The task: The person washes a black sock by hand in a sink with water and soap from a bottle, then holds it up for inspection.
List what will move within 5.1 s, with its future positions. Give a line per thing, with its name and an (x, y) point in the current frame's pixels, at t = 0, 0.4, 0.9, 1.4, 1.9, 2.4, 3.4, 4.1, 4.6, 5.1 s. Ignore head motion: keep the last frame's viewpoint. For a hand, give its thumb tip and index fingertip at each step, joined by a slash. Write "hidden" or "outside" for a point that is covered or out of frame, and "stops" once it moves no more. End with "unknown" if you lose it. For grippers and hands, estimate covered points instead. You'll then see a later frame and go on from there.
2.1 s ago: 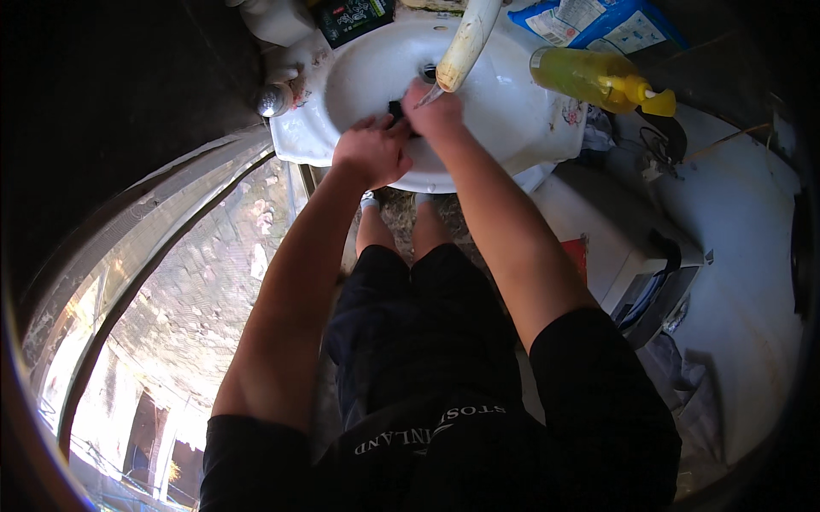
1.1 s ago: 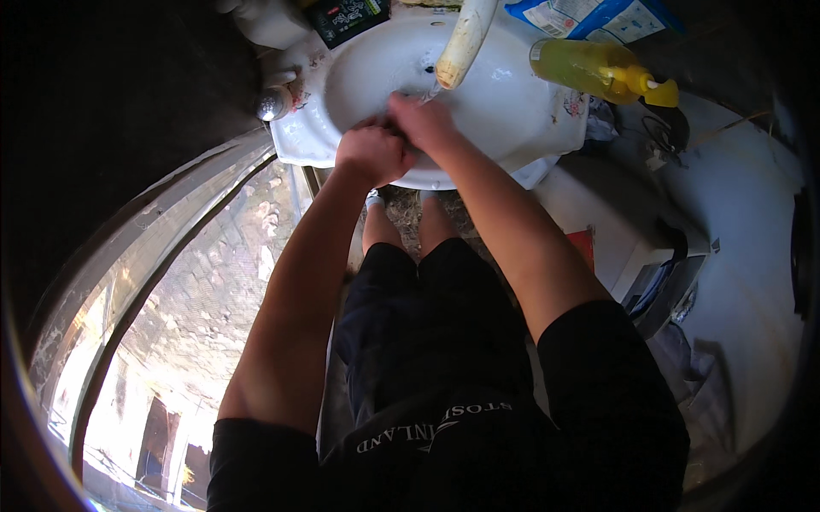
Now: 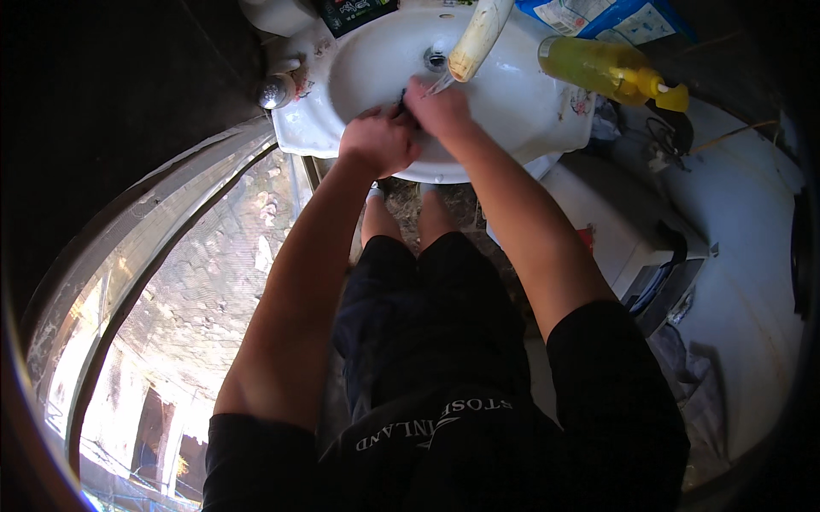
black sock: (404, 106) (421, 108) (399, 110) (427, 101) (395, 112) (431, 112) (439, 94) (444, 103) (412, 96) (423, 110)
left hand: (408, 142)/(409, 121) (405, 142)/(402, 125) (406, 140)/(404, 123) (412, 144)/(415, 125) (408, 145)/(409, 130) (419, 151)/(429, 122) (428, 68)/(436, 77) (430, 66)/(408, 71) (429, 101)/(416, 99) (407, 99)/(409, 104)
right hand: (414, 99)/(423, 99) (434, 91)/(439, 91) (423, 93)/(428, 91) (444, 75)/(449, 72) (416, 89)/(423, 93) (429, 83)/(428, 94) (456, 57)/(429, 64) (449, 60)/(426, 66) (429, 82)/(417, 90) (446, 89)/(445, 96)

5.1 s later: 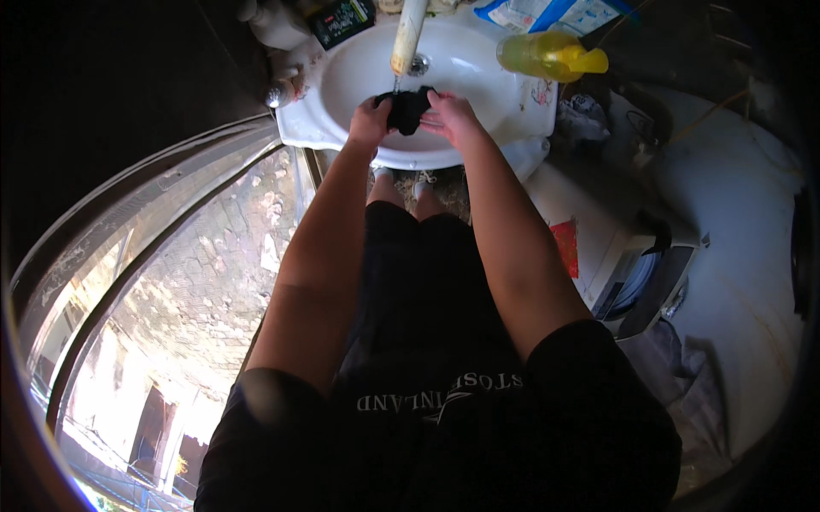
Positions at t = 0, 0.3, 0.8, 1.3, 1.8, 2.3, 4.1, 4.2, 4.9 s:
black sock: (406, 109) (405, 104) (412, 101) (419, 85) (421, 95) (378, 106) (403, 100) stops
left hand: (391, 100)/(395, 105) (384, 99)/(387, 99) (368, 93)/(360, 91) (380, 89)/(371, 93) (372, 101)/(365, 99) (392, 135)/(392, 115) stops
right hand: (424, 90)/(425, 97) (419, 101)/(425, 87) (447, 98)/(446, 91) (443, 78)/(453, 78) (448, 75)/(465, 74) (390, 101)/(401, 101) (414, 92)/(426, 82) (413, 91)/(425, 81) (416, 92)/(421, 93)

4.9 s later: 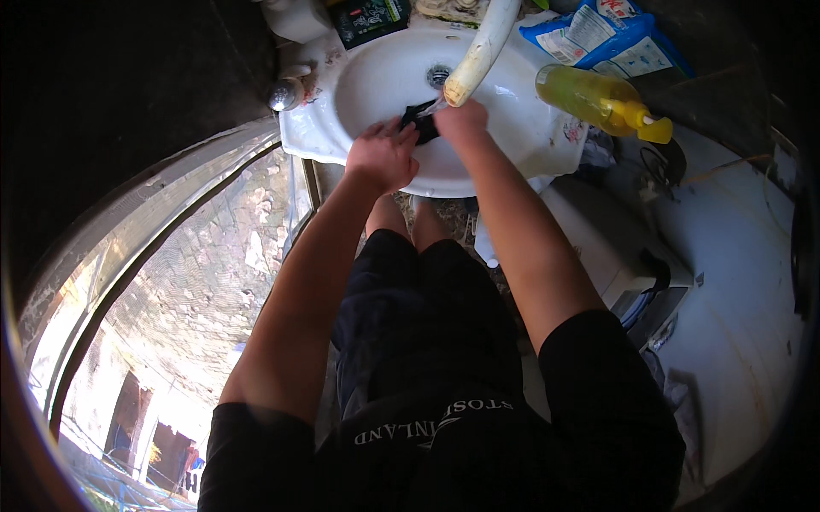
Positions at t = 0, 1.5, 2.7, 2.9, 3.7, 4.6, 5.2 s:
black sock: (422, 122) (409, 124) (402, 120) (425, 126) (425, 125) (432, 125) (431, 118)
left hand: (410, 157)/(413, 133) (408, 157)/(412, 134) (407, 155)/(412, 134) (410, 158)/(413, 137) (407, 157)/(412, 135) (415, 150)/(416, 133) (428, 92)/(429, 103)
right hand: (435, 106)/(439, 109) (435, 115)/(437, 115) (426, 119)/(430, 115) (444, 116)/(448, 114) (438, 120)/(442, 118) (454, 112)/(461, 112) (478, 26)/(504, 17)

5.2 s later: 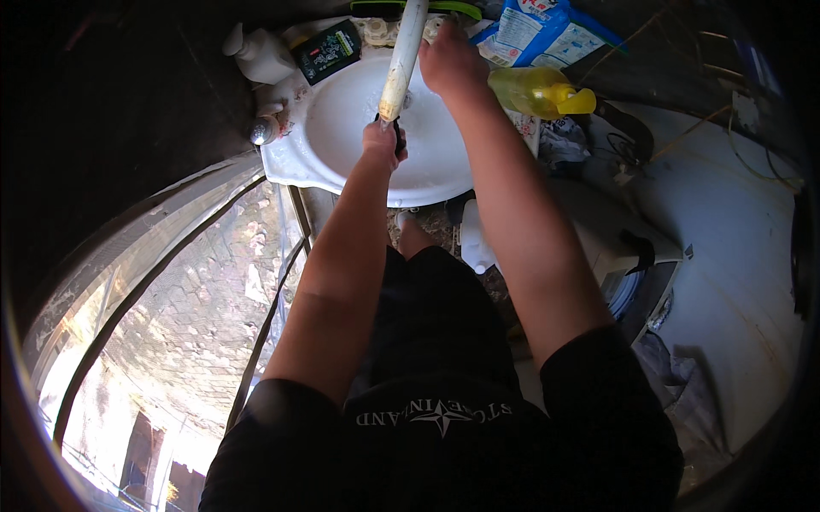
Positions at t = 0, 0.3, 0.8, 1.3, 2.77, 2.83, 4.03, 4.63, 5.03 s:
black sock: (398, 136) (396, 130) (431, 139) (454, 147) (407, 142) (409, 143) (444, 178) (510, 217) (657, 253)
left hand: (393, 112)/(396, 123) (394, 106)/(397, 113) (411, 111)/(424, 119) (361, 153)/(380, 162) (417, 158)/(400, 147) (406, 157)/(398, 148) (421, 133)/(432, 133) (464, 179)/(467, 176) (524, 211)/(520, 214)
right hand: (427, 46)/(450, 35) (420, 28)/(446, 20) (446, 110)/(417, 114) (462, 84)/(458, 121) (434, 116)/(415, 122) (432, 124)/(419, 128) (462, 210)/(459, 187) (545, 244)/(546, 216) (662, 250)/(660, 238)

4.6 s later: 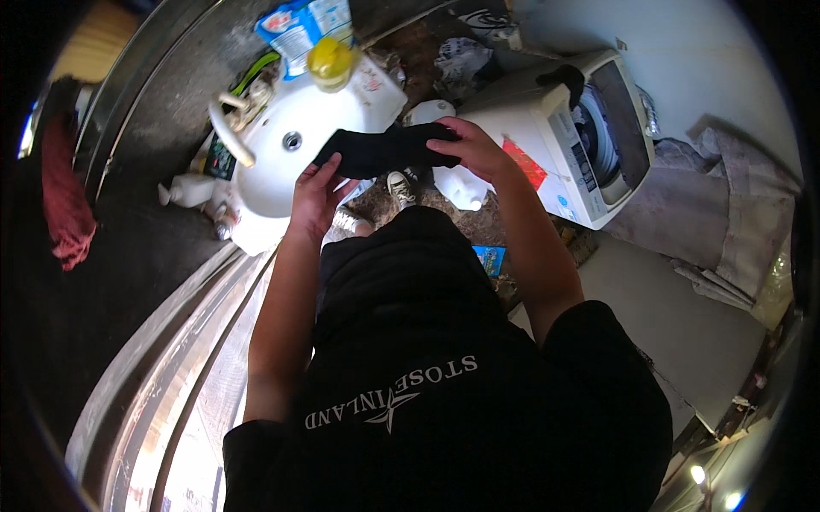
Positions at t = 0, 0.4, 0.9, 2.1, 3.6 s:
black sock: (387, 150) (548, 64) (569, 91) (569, 99) (569, 99)
grey slipper: hidden hidden (356, 179) (356, 179) (339, 229)
left hand: (333, 157)/(338, 153) (403, 137)/(410, 141) (396, 156)/(405, 160) (372, 259)/(376, 256) (364, 290)/(364, 290)
right hand: (430, 143)/(428, 124) (553, 58)/(549, 52) (582, 107)/(589, 103) (382, 212)/(383, 208) (336, 248)/(337, 251)

